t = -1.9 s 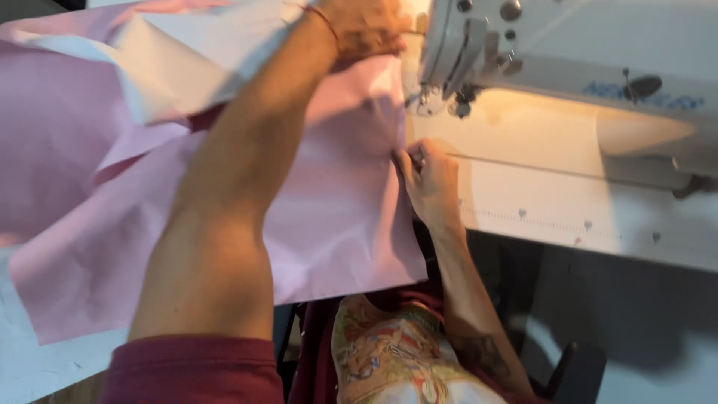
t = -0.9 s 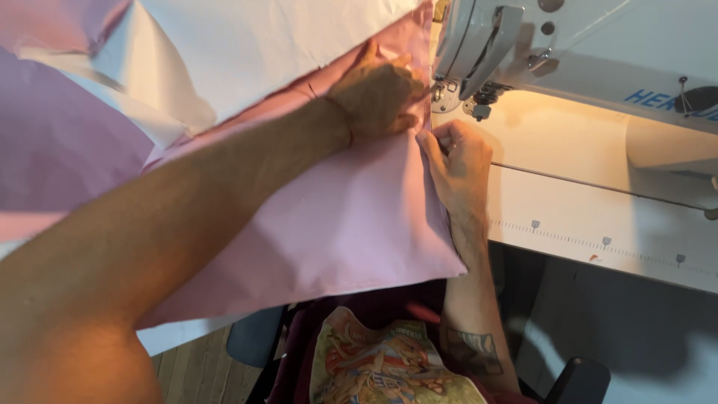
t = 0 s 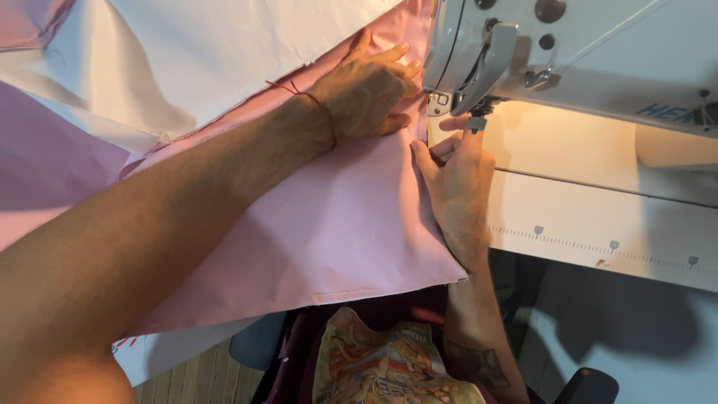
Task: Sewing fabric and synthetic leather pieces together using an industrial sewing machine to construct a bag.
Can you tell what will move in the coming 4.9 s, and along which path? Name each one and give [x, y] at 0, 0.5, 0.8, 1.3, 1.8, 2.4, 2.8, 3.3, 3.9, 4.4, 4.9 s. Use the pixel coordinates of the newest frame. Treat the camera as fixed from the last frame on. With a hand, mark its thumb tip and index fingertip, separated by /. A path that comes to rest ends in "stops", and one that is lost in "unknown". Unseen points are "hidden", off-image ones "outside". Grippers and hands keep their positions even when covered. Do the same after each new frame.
pink and white bag panels: [213, 129] [225, 131] [229, 134] [240, 127] [249, 117] [243, 119] [247, 117] [251, 121] [247, 129] [245, 130] [261, 119]
left hand: [403, 128]/[411, 90] [403, 131]/[411, 94] [404, 134]/[413, 94] [407, 128]/[418, 95] [399, 125]/[421, 97] [386, 122]/[405, 88] [402, 131]/[423, 89] [415, 139]/[442, 82] [412, 141]/[410, 89] [413, 140]/[419, 95] [428, 76]/[449, 72]
right hand: [415, 143]/[445, 126] [419, 163]/[416, 139] [431, 172]/[415, 150] [435, 176]/[431, 153] [439, 175]/[434, 148] [434, 184]/[429, 150] [434, 181]/[436, 143] [425, 177]/[424, 145] [425, 172]/[418, 146] [435, 191]/[423, 154] [433, 174]/[426, 150]

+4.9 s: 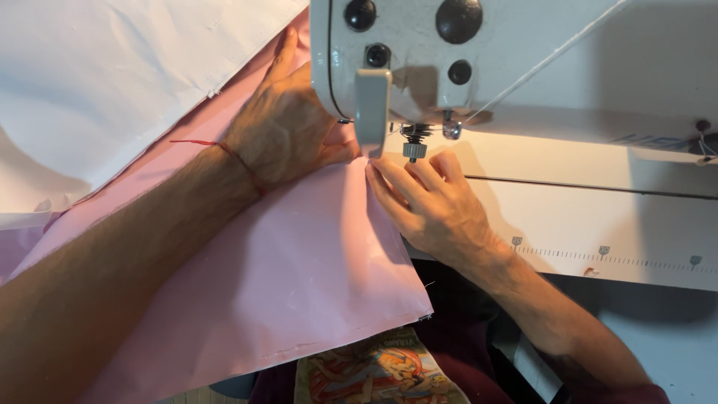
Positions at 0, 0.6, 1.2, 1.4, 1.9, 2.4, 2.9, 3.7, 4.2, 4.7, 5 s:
pink and white bag panels: [157, 166] [168, 144] [160, 148] [151, 155] [279, 278] [244, 300] [247, 314] [242, 210] [235, 222] [150, 162] [139, 157]
left hand: [355, 91]/[388, 76] [320, 132]/[336, 135] [308, 141]/[319, 153] [308, 136]/[312, 151] [245, 169]/[260, 175] [242, 136]/[249, 139] [312, 112]/[314, 114] [361, 141]/[343, 106] [360, 140]/[355, 100] [357, 142]/[350, 99] [365, 147]/[363, 100]
right hand: [390, 192]/[378, 165] [398, 181]/[390, 163] [396, 185]/[390, 172] [398, 181]/[394, 171] [407, 183]/[411, 174] [410, 183]/[420, 193] [400, 181]/[410, 191] [371, 175]/[372, 161] [366, 181]/[360, 172] [370, 186]/[358, 173] [392, 202]/[367, 171]

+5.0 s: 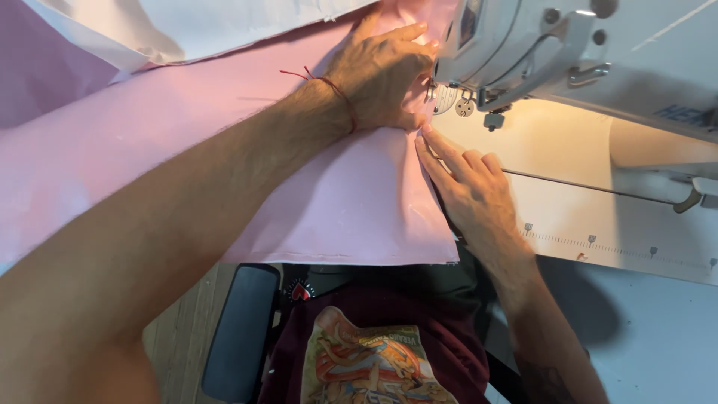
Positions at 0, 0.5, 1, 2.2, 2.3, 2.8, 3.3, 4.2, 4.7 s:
pink and white bag panels: [202, 101] [191, 95] [176, 117] [194, 122] [187, 122] [192, 119] [196, 116] [208, 92] [205, 89]
left hand: [417, 124]/[424, 81] [417, 121]/[434, 69] [421, 70]/[422, 65] [414, 115]/[401, 102] [416, 114]/[395, 104] [419, 122]/[421, 98] [410, 124]/[414, 107] [387, 84]/[374, 76] [423, 148]/[428, 145]
right hand: [440, 173]/[424, 141] [430, 160]/[425, 139] [431, 166]/[416, 145] [447, 111]/[458, 112] [431, 106]/[443, 110] [442, 133]/[445, 134] [435, 121]/[435, 120] [439, 157]/[426, 124] [435, 171]/[438, 156]

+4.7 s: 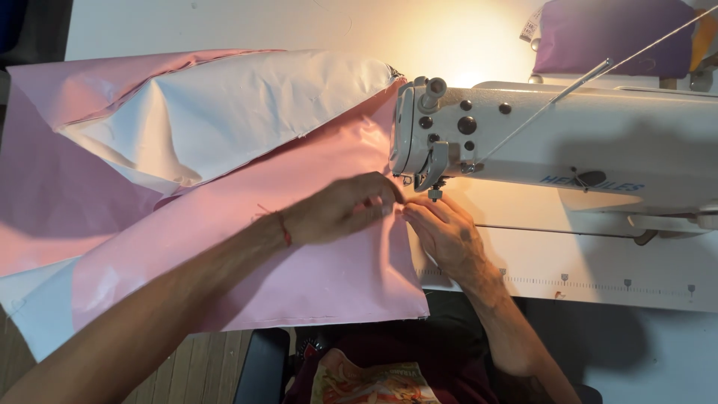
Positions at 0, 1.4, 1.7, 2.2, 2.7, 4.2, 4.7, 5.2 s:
pink and white bag panels: [224, 185] [219, 190] [221, 184] [237, 206] [226, 203] [224, 182] [219, 190] [212, 193]
left hand: [386, 210]/[391, 206] [387, 183]/[386, 181] [369, 181]/[373, 171] [387, 28]/[376, 27] [382, 65]/[354, 69] [384, 156]/[387, 149] [396, 116]/[410, 94] [389, 200]/[385, 183]
right hand: [409, 222]/[409, 210] [420, 234]/[428, 224] [432, 233]/[441, 223] [411, 249]/[413, 242] [415, 231]/[415, 224] [415, 211]/[400, 183] [411, 214]/[401, 184] [406, 254]/[404, 222]

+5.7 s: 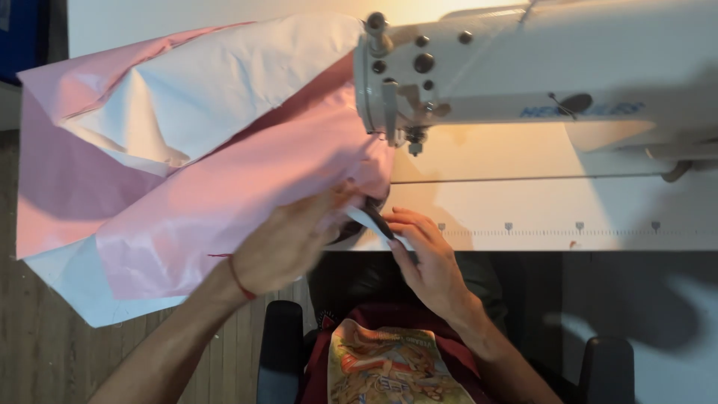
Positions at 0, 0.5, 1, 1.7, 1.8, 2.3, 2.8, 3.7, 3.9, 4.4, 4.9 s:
left hand: [341, 227]/[352, 196] [296, 164]/[306, 158] [323, 197]/[329, 191] [382, 205]/[378, 164] [382, 206]/[379, 160] [384, 210]/[379, 167] [380, 209]/[374, 164] [378, 209]/[368, 172] [377, 207]/[367, 174] [375, 209]/[363, 174] [371, 209]/[358, 179]
right hand: [394, 239]/[392, 220] [372, 230]/[351, 201] [392, 203]/[387, 184] [392, 212]/[386, 180] [397, 212]/[389, 178] [400, 228]/[389, 195] [400, 201]/[387, 163] [388, 202]/[384, 164] [393, 204]/[385, 165] [618, 172]/[629, 158] [589, 167]/[598, 164]

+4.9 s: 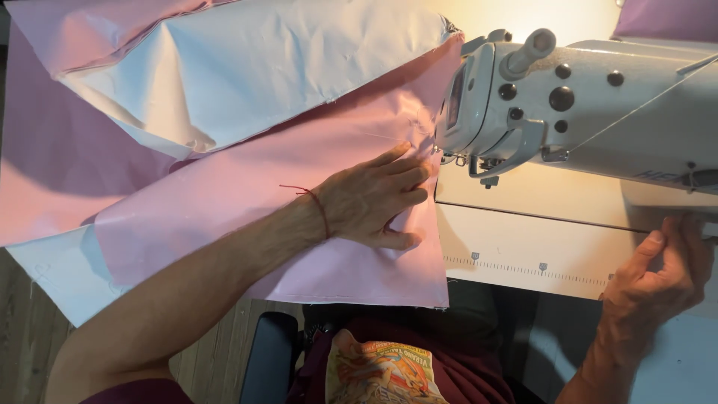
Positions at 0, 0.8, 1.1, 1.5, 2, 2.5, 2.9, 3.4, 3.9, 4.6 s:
pink and white bag panels: [230, 155] [233, 150] [235, 144] [239, 141] [237, 138] [235, 149] [250, 150] [260, 154] [246, 163] [229, 217]
left hand: [418, 235]/[407, 198] [422, 233]/[429, 177] [423, 226]/[427, 170] [426, 217]/[422, 169] [421, 221]/[412, 178] [371, 217]/[377, 204] [363, 195]/[363, 189] [385, 196]/[378, 184] [361, 223]/[384, 166] [350, 133]/[389, 122]
right hand: [656, 233]/[667, 232] [432, 216]/[436, 183] [433, 205]/[439, 176] [438, 200]/[439, 173] [452, 201]/[450, 173] [423, 279]/[430, 245] [422, 247]/[435, 218] [417, 249]/[417, 246] [412, 240]/[407, 222] [358, 272]/[366, 228]

